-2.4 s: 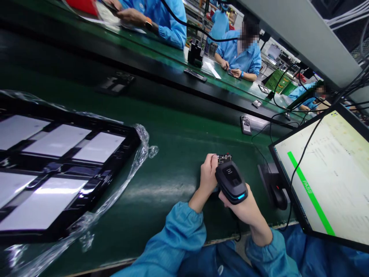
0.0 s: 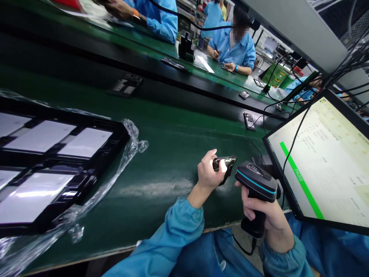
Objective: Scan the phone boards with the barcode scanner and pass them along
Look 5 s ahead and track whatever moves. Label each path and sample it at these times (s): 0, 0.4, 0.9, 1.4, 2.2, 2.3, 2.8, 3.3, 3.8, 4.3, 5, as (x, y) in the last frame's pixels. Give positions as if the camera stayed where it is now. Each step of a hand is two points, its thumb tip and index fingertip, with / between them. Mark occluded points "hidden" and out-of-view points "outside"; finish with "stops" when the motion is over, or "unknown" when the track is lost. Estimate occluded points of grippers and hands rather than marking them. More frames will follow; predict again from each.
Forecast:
black handheld barcode scanner: (256, 189) (262, 196) (256, 193) (243, 163) (242, 163) (243, 163) (243, 159) (247, 160) (243, 167) (245, 169) (241, 187)
black phone with exposed board: (224, 169) (221, 169) (225, 172) (209, 178) (207, 179) (207, 179) (207, 177) (207, 178) (215, 184) (217, 179) (222, 164)
left hand: (220, 161)/(212, 150) (217, 157)/(208, 147) (220, 159)/(212, 147) (218, 155)/(216, 143) (219, 155)/(216, 143) (219, 156)/(216, 143) (220, 157)/(217, 144) (220, 156)/(217, 144) (226, 160)/(217, 138) (223, 157)/(214, 136) (222, 155)/(206, 140)
right hand: (244, 202)/(241, 189) (249, 210)/(243, 192) (243, 208)/(240, 192) (239, 173)/(234, 168) (239, 174)/(235, 170) (240, 173)/(235, 170) (242, 170)/(237, 167) (245, 171)/(241, 168) (239, 180)/(237, 178) (240, 186)/(247, 186) (229, 205)/(236, 208)

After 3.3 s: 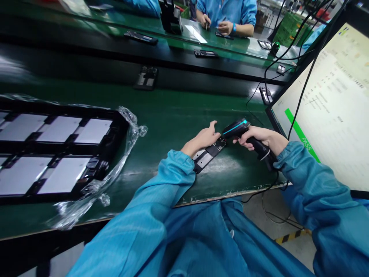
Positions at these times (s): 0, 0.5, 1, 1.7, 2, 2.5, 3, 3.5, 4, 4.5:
black handheld barcode scanner: (242, 132) (235, 138) (234, 138) (229, 157) (237, 159) (238, 146) (224, 135) (220, 143) (222, 139) (228, 130)
black phone with exposed board: (208, 155) (213, 159) (212, 154) (213, 138) (214, 138) (214, 151) stops
flat silver phone battery: (63, 175) (63, 175) (63, 175) (63, 175) (63, 175) (63, 175) (65, 169) (185, 128) (184, 125) (216, 147)
left hand: (218, 133)/(216, 121) (222, 136)/(210, 114) (218, 132)/(204, 111) (213, 129)/(193, 114) (213, 129)/(196, 113) (216, 131)/(210, 127) (34, 172)/(25, 159) (184, 121)/(182, 116) (182, 121)/(179, 114) (213, 143)/(212, 138)
right hand: (241, 143)/(237, 141) (231, 152)/(230, 150) (229, 156)/(237, 156) (216, 175)/(224, 178) (222, 170)/(227, 168) (226, 149)/(225, 143) (217, 136)/(213, 133) (214, 150)/(215, 149) (218, 146)/(218, 144) (223, 132)/(218, 128)

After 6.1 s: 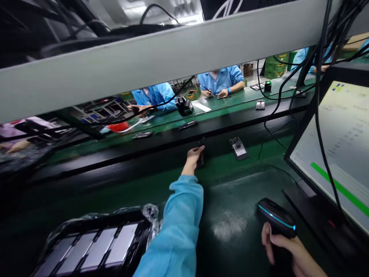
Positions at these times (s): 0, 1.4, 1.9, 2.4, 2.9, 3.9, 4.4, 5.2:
black handheld barcode scanner: (278, 225) outside outside outside outside outside outside (243, 234)
black phone with exposed board: (201, 152) (229, 226) (225, 217) (225, 236) (225, 231) (223, 228) (220, 230) (234, 265)
left hand: (205, 145)/(202, 149) (218, 217)/(211, 211) (203, 223)/(208, 216) (204, 232)/(203, 230) (212, 232)/(198, 226) (213, 226)/(197, 219) (213, 224)/(197, 212) unknown
right hand: (271, 232)/(264, 233) outside outside outside outside outside outside (230, 252)/(227, 236)

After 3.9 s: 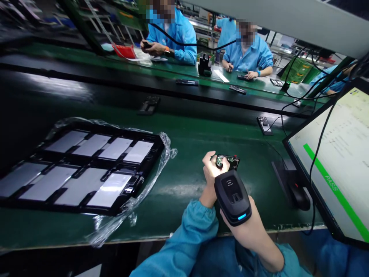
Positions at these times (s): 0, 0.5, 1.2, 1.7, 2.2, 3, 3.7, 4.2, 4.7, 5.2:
black handheld barcode scanner: (232, 198) (243, 202) (245, 170) (242, 170) (240, 170) (238, 174) (257, 184) (257, 177) (257, 168) (250, 194)
black phone with exposed board: (228, 165) (227, 165) (228, 188) (228, 188) (228, 188) (228, 188) (238, 186) (245, 116) stops
black phone with exposed board: (150, 105) (150, 105) (150, 105) (150, 105) (150, 105) (150, 105) (150, 105) (150, 105) (185, 108) (210, 152)
flat silver phone battery: (110, 189) (110, 189) (110, 189) (110, 189) (122, 186) (213, 155) (243, 189) (246, 118) stops
right hand: (224, 210)/(225, 206) (232, 207)/(234, 201) (236, 173)/(232, 169) (233, 171)/(230, 167) (233, 171)/(229, 168) (235, 182)/(231, 177) (247, 184)/(244, 175) unknown

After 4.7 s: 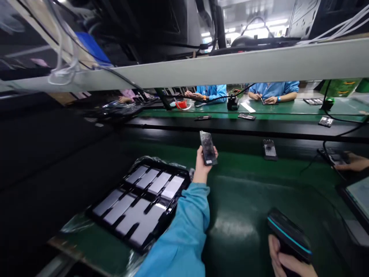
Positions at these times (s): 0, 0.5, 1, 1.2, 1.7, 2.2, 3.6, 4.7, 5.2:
black handheld barcode scanner: (289, 239) outside (245, 247) (249, 253) (227, 244) (254, 253) (258, 272) outside (226, 256)
black phone with exposed board: (208, 148) (227, 200) (230, 208) (229, 207) (229, 201) (226, 212) (225, 211) (229, 211) (231, 208)
left hand: (205, 145)/(213, 146) (222, 188)/(232, 182) (235, 194)/(232, 195) (232, 193)/(229, 194) (221, 193)/(224, 202) (220, 196)/(222, 200) (223, 204)/(223, 203) (229, 201)/(223, 199) (228, 202)/(222, 199)
right hand: (270, 253)/(267, 255) outside (234, 265)/(241, 261) (233, 269)/(241, 272) (214, 267)/(218, 258) (231, 272)/outside outside outside (214, 275)/(216, 261)

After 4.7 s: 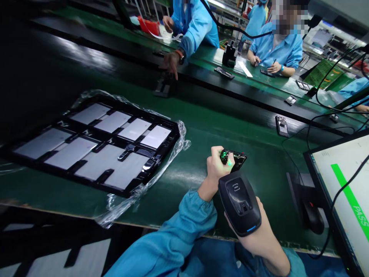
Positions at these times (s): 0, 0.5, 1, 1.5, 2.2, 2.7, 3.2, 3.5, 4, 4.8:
black handheld barcode scanner: (239, 203) (231, 191) (230, 191) (263, 196) (248, 178) (252, 179) (252, 174) (264, 195) (254, 188) (259, 178)
black phone with exposed board: (234, 161) (235, 159) (232, 156) (234, 184) (236, 196) (236, 196) (236, 196) (239, 202) (242, 193) (242, 200)
flat silver phone battery: (126, 170) (126, 170) (126, 170) (126, 170) (205, 141) (240, 156) (239, 200) (245, 208) (246, 199) (249, 204)
left hand: (230, 154)/(223, 152) (229, 155)/(223, 152) (226, 151)/(219, 146) (243, 164)/(236, 157) (197, 129)/(194, 121) (225, 147)/(221, 139) (229, 190)/(229, 176) (238, 192)/(232, 178) (236, 183)/(238, 170) (239, 192)/(246, 177)
right hand: (229, 219)/(233, 213) (221, 203)/(222, 194) (219, 205)/(221, 196) (249, 192)/(247, 184) (241, 186)/(236, 179) (244, 188)/(241, 180) (249, 176)/(244, 168) (260, 195)/(255, 183) (250, 207)/(246, 184) (254, 183)/(250, 181)

